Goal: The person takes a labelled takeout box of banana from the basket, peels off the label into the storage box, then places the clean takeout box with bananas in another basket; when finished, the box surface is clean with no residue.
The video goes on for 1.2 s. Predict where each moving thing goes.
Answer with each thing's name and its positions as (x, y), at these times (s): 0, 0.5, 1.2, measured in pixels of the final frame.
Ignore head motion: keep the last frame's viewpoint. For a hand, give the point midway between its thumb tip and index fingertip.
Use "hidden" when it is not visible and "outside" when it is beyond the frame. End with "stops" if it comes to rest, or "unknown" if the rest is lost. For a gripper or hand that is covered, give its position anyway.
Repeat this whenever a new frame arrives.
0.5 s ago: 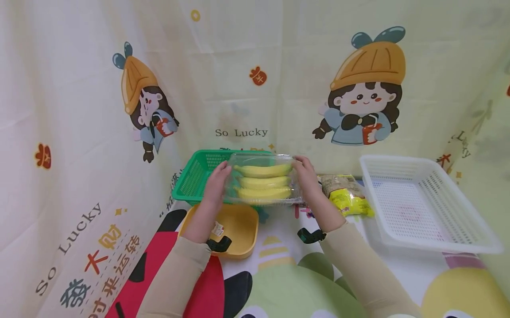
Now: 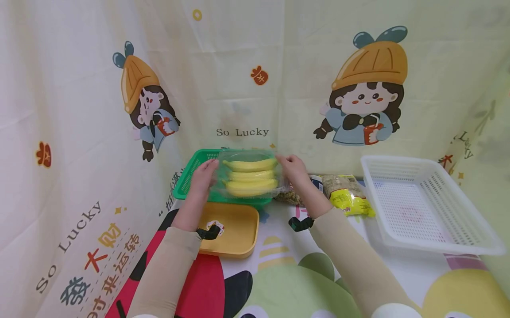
clear takeout box of bananas: (249, 174) (238, 172) (234, 176)
left hand: (215, 159) (204, 160) (200, 165)
right hand: (281, 161) (265, 162) (252, 167)

